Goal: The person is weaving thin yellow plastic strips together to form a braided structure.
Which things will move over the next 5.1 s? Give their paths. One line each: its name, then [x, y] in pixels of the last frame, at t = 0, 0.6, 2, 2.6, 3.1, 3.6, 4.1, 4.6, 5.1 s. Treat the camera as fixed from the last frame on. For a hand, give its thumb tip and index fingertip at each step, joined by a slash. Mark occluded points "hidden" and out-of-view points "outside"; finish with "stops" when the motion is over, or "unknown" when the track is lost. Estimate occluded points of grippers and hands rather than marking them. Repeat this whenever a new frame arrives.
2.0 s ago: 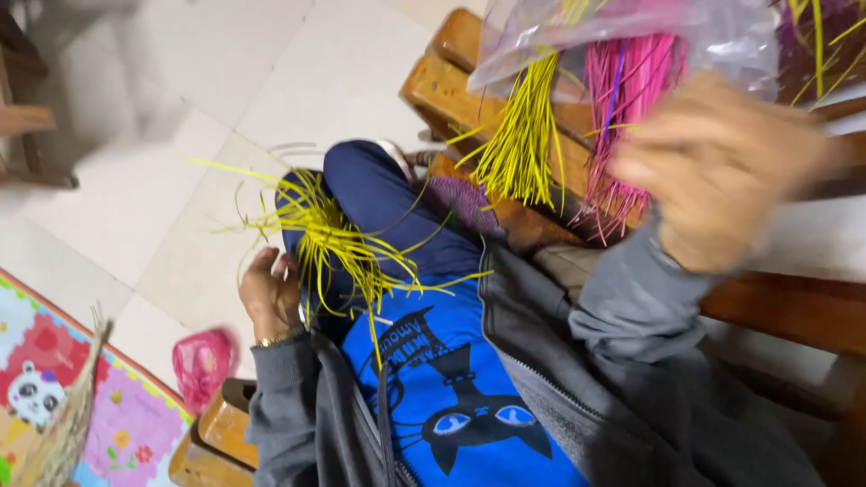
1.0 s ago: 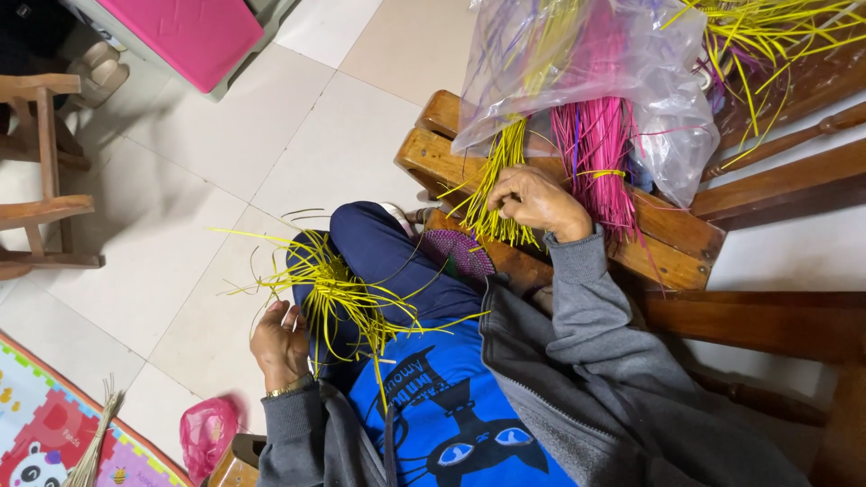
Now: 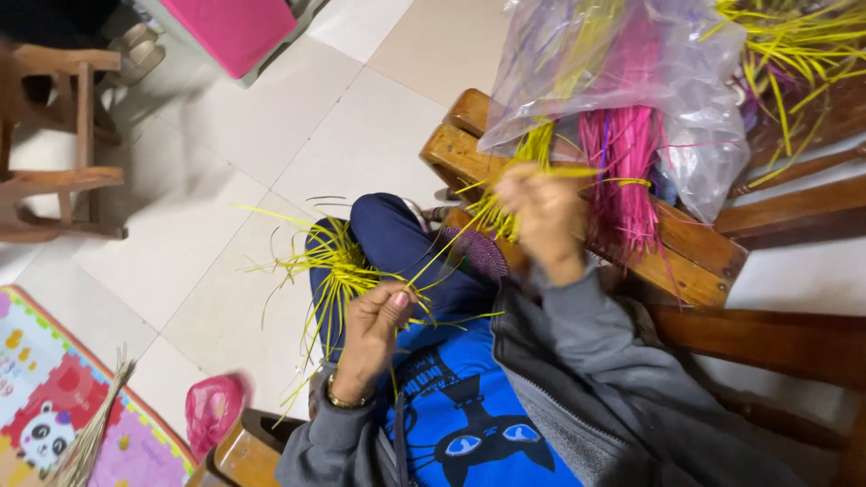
thin yellow strip: [453, 241] [393, 283] [443, 261] [400, 266] [440, 289] [393, 274] [447, 240] hidden hidden
left hand: [406, 294]/[420, 303] [395, 298]/[397, 295] [403, 348]/[416, 356] [369, 261]/[382, 272] [458, 297]/[451, 310] [378, 266]/[372, 302] [453, 269]/[439, 271] [398, 283]/[400, 279] [383, 285]/[386, 283]
right hand: [513, 178]/[504, 185] [406, 282]/[399, 274] [470, 191]/[459, 200] [408, 288]/[391, 283] [428, 284]/[424, 283] [439, 306]/[387, 266] [448, 258]/[452, 273] [604, 93]/[597, 97] [592, 112]/[584, 114]

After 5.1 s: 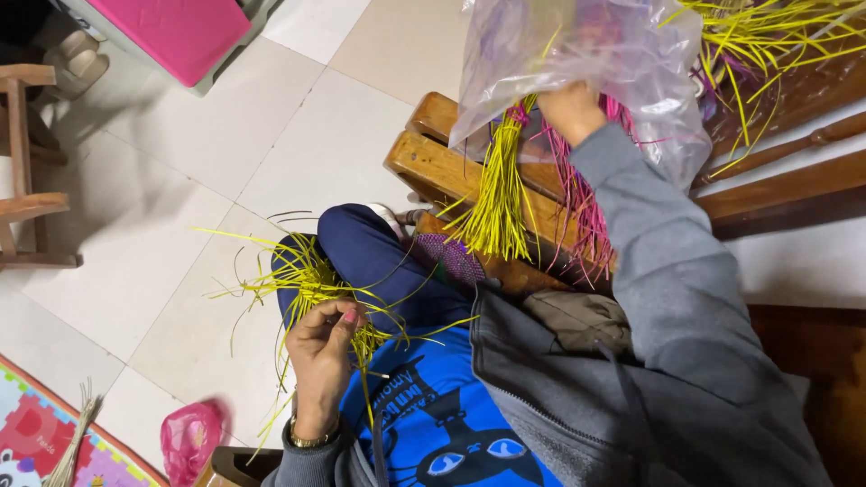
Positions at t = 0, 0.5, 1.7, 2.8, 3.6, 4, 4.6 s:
thin yellow strip: hidden [507, 222] [391, 237] [471, 240] [128, 163] [80, 202] [215, 222]
left hand: [352, 311]/[356, 309] [360, 308]/[363, 305] [281, 337]/[295, 327] [359, 360]/[373, 358] [236, 290]/[233, 291] [266, 252]/[270, 249] [115, 282]/[120, 296]
right hand: [556, 112]/[548, 114] [512, 217]/[501, 220] [513, 133]/[499, 149] [364, 286]/[365, 290] [328, 214]/[328, 215] [286, 246]/[286, 250] [308, 178]/[306, 180]

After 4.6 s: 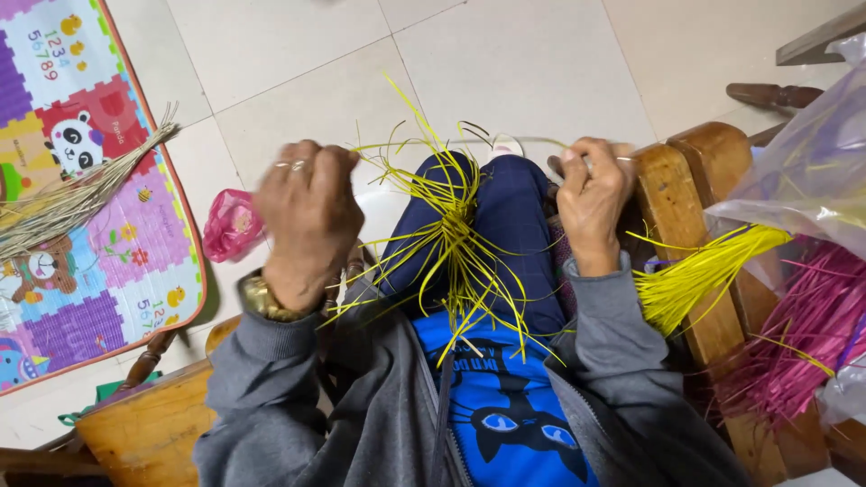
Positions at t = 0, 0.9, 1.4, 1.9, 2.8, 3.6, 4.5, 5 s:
thin yellow strip: [467, 141] [518, 179] [518, 143] [542, 150] [536, 161] [555, 239] [505, 270] hidden
left hand: [353, 150]/[347, 165] [442, 213]/[444, 222] [444, 218]/[450, 221] [452, 211]/[450, 218] [456, 212]/[454, 211] [445, 217]/[441, 228] [438, 215]/[434, 226] [448, 215]/[433, 235]
right hand: [572, 150]/[569, 149] [457, 217]/[443, 193] [448, 215]/[447, 216] [455, 196]/[456, 196] [470, 198]/[476, 196] [455, 232]/[458, 234] [543, 289]/[541, 293] [770, 379]/[767, 364]

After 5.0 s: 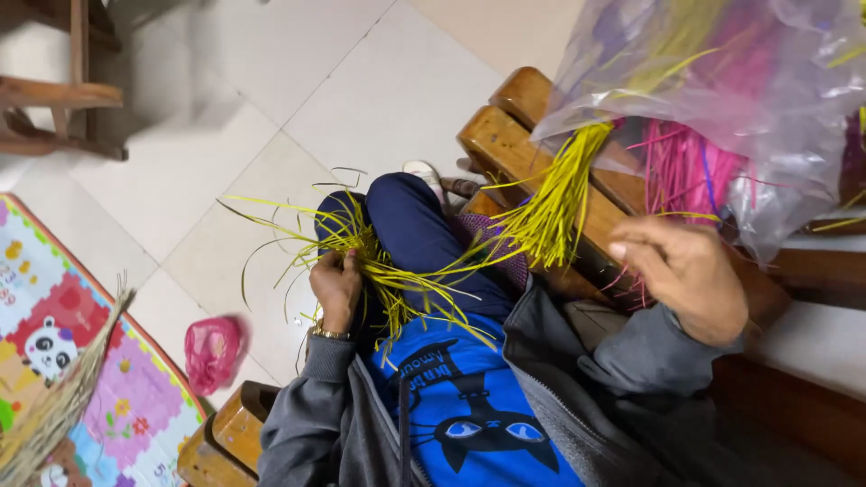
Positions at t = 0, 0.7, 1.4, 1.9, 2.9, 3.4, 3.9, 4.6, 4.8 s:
thin yellow strip: hidden hidden hidden [541, 207] [462, 274] [290, 319] [234, 77] [265, 208] [307, 169]
left hand: [352, 249]/[347, 273] [522, 249]/[533, 253] [541, 230]/[539, 225] [546, 211]/[546, 209] [375, 382]/[386, 386] outside [337, 245]/[337, 239] [152, 251]/[173, 249] [246, 237]/[263, 239]
right hand: [618, 246]/[611, 236] [619, 228]/[624, 214] [607, 230]/[614, 219] [605, 227]/[612, 217] [391, 316]/[381, 315] [479, 146]/[468, 141] [362, 228]/[359, 229] [368, 172]/[363, 179] [391, 121]/[379, 106]

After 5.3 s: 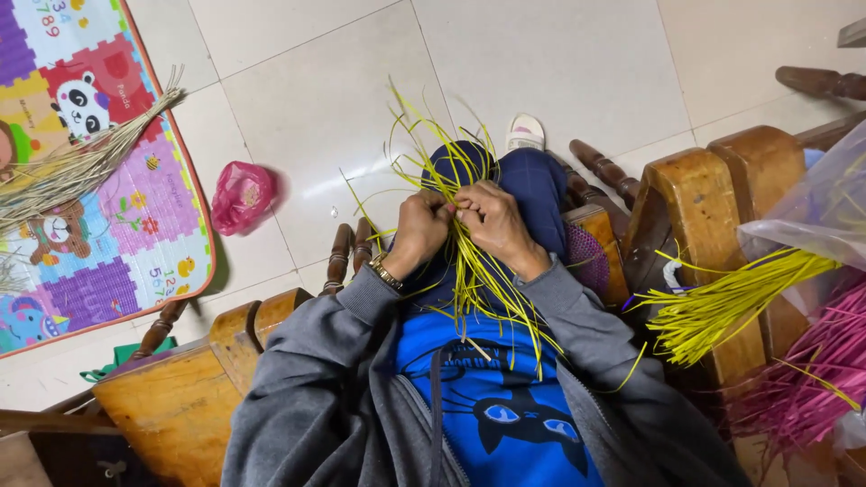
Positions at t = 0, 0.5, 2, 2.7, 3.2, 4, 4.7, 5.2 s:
yellow woven piece with loose ends: [455, 210] [458, 210] [465, 208] [464, 212] [456, 219] [454, 220] [455, 222] [465, 225]
left hand: [451, 206]/[451, 207] [449, 203]/[451, 212] [458, 213]/[456, 215] [453, 213]/[452, 218] [440, 214]/[438, 228] [453, 221]/[442, 217] [448, 222]/[450, 216] [464, 228]/[450, 224]
right hand: [463, 208]/[455, 199] [463, 213]/[449, 189] [468, 200]/[453, 202] [468, 225]/[484, 226] [463, 262]/[461, 250] [463, 250]/[461, 240] [455, 217]/[449, 215] [395, 316]/[394, 321]

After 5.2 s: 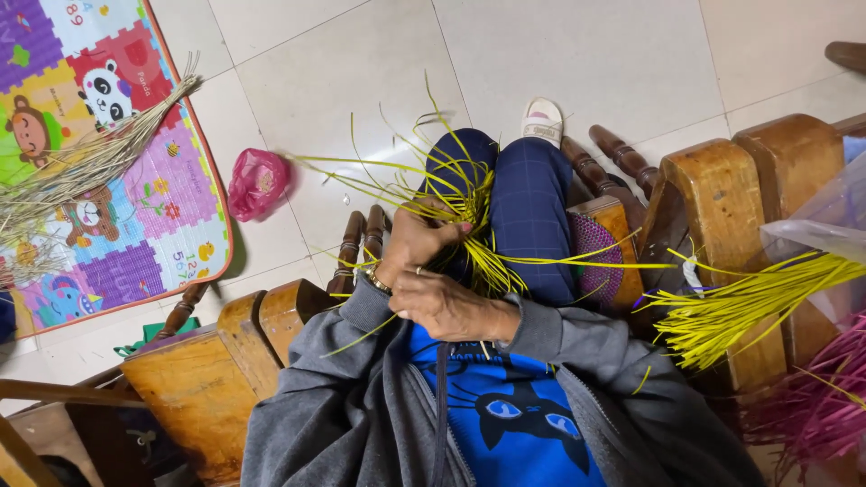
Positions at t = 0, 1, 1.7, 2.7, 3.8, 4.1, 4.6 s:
yellow woven piece with loose ends: [468, 221] [461, 213] [446, 214] [450, 218] stops
left hand: [468, 223]/[454, 218] [454, 209]/[443, 210] [431, 228]/[426, 229] [440, 228]/[447, 222] stops
right hand: [394, 313]/[393, 317] [463, 198]/[458, 194] [453, 204]/[459, 199] [441, 226]/[432, 219] [466, 241]/[459, 237] [457, 224]/[457, 225] [461, 256]/[458, 261]

